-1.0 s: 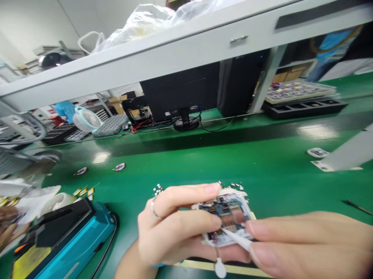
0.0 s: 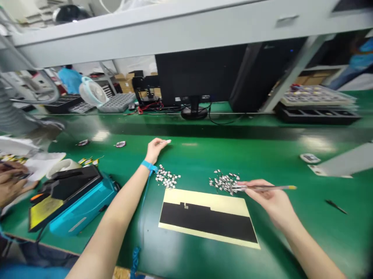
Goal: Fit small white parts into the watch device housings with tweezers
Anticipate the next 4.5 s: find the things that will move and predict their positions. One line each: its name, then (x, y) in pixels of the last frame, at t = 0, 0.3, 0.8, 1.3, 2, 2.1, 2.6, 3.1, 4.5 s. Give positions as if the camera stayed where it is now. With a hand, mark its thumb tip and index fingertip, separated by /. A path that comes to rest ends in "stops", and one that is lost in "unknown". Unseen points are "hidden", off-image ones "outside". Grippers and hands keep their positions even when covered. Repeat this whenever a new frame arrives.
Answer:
metal tweezers with yellow end: hidden hidden (206, 211) (208, 210) (215, 205) (219, 200) (229, 191) (229, 187) (208, 216)
left hand: (168, 141)/(166, 143) (162, 141)/(160, 142) (185, 173)/(183, 175) (209, 181)/(210, 181) (210, 189)/(214, 186) (210, 189)/(214, 184) (212, 192)/(217, 187) (213, 196)/(214, 191) (180, 167)/(182, 173)

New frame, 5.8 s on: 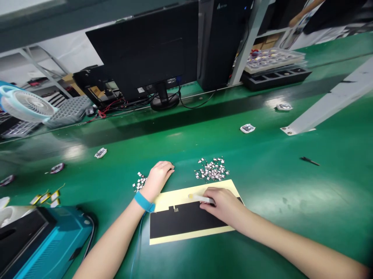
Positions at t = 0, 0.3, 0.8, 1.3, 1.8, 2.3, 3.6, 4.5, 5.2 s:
metal tweezers with yellow end: (205, 199) (213, 181) (212, 182) (212, 182) (216, 178) (227, 175) (201, 215) (211, 178) (212, 181)
small white part: hidden hidden hidden hidden hidden hidden (192, 180) (197, 189) (197, 190)
left hand: (174, 170)/(175, 170) (186, 177)/(188, 175) (196, 192)/(197, 183) (197, 193)/(195, 179) (199, 193)/(194, 179) (173, 182)/(172, 182) (192, 183)/(193, 183) (197, 192)/(202, 187) (197, 191)/(197, 190)
right hand: (204, 205)/(204, 206) (202, 191)/(204, 194) (199, 189)/(200, 191) (199, 191)/(202, 193) (201, 188)/(211, 191) (216, 175)/(218, 177) (208, 214)/(203, 211) (200, 189)/(204, 194) (199, 191)/(204, 195)

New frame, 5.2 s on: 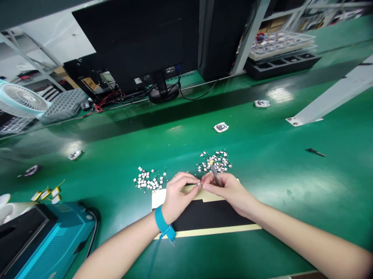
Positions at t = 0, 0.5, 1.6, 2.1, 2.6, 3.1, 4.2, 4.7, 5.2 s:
metal tweezers with yellow end: (216, 174) (214, 176) (218, 181) (219, 173) (209, 210) (202, 213) (218, 176) (213, 179) (213, 177)
small white part: hidden hidden hidden hidden hidden hidden (198, 179) (203, 186) (202, 185)
left hand: (200, 185)/(200, 184) (199, 188)/(200, 188) (203, 191)/(202, 189) (198, 186)/(198, 176) (165, 173)/(170, 173) (190, 176)/(196, 169) (199, 182)/(201, 176) (201, 189)/(204, 178) (201, 188)/(203, 177)
right hand: (203, 185)/(208, 189) (201, 188)/(204, 190) (202, 189)/(214, 189) (205, 184)/(209, 182) (211, 202)/(201, 200) (211, 210)/(202, 201) (206, 184)/(209, 189) (203, 189)/(207, 192) (203, 187)/(205, 190)

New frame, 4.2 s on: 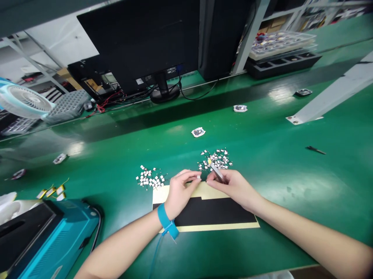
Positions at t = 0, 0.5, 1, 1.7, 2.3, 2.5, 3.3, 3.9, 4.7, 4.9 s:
metal tweezers with yellow end: (219, 173) (213, 176) (213, 174) (220, 170) (222, 174) (225, 170) (204, 205) (196, 208) (223, 175) (219, 174)
small white part: (199, 177) (204, 182) (203, 182) (204, 182) hidden hidden hidden hidden hidden hidden
small white part: hidden hidden hidden hidden hidden hidden hidden (199, 169) (198, 175) (203, 181)
left hand: (200, 179)/(201, 173) (202, 186)/(204, 175) (202, 185)/(204, 174) (205, 187)/(204, 177) (192, 177)/(195, 169) (182, 169)/(186, 161) (190, 172)/(191, 169) (199, 174)/(201, 172) (198, 178)/(199, 173) (203, 184)/(205, 179)
right hand: (207, 181)/(209, 185) (204, 186)/(207, 189) (204, 184)/(206, 187) (205, 182)/(212, 184) (223, 179)/(221, 180) (232, 172)/(225, 171) (209, 205)/(201, 196) (202, 205)/(195, 197) (206, 185)/(207, 187) (207, 182)/(208, 185)

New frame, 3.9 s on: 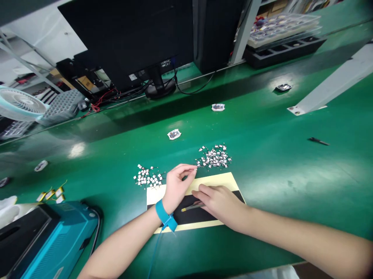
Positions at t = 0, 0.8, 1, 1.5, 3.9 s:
white watch housing with circuit board: (174, 134) (174, 134) (174, 134) (174, 134) (201, 172)
metal tweezers with yellow end: (195, 205) (221, 172) (216, 171) (213, 171) (242, 150)
small white part: (196, 167) (195, 173) (201, 178) (201, 180) hidden
left hand: (196, 171)/(198, 169) (196, 176)/(196, 171) (200, 182)/(202, 177) (201, 183)/(204, 178) (209, 182)/(195, 152)
right hand: (201, 202)/(194, 194) (204, 183)/(205, 184) (204, 179)/(205, 182) (202, 182)/(204, 184) (232, 155)/(230, 153)

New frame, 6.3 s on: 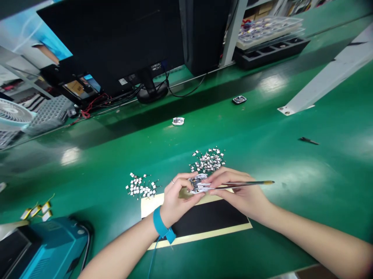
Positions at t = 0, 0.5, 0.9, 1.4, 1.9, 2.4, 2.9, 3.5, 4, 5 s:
white watch housing with circuit board: (199, 184) (199, 184) (199, 184) (199, 187) (200, 188) (200, 189) (200, 189) (200, 191) (201, 192) (179, 170)
metal tweezers with yellow end: (240, 184) (234, 175) (235, 182) (238, 185) (243, 192) (242, 191) (241, 189) (243, 192) (246, 193) (279, 209)
left hand: (203, 195)/(193, 193) (203, 196)/(196, 193) (204, 197)/(198, 195) (204, 200)/(196, 192) (205, 199)/(196, 193) (206, 200)/(197, 191) (206, 203)/(196, 191) (207, 206)/(197, 190) (206, 206)/(196, 194) (179, 179)/(174, 175)
right hand: (208, 190)/(210, 190) (211, 191)/(212, 182) (210, 190)/(213, 189) (213, 193)/(215, 190) (213, 198)/(211, 197) (212, 198)/(212, 197) (213, 198)/(213, 196) (213, 202)/(213, 200) (215, 202)/(215, 202) (229, 202)/(235, 202)

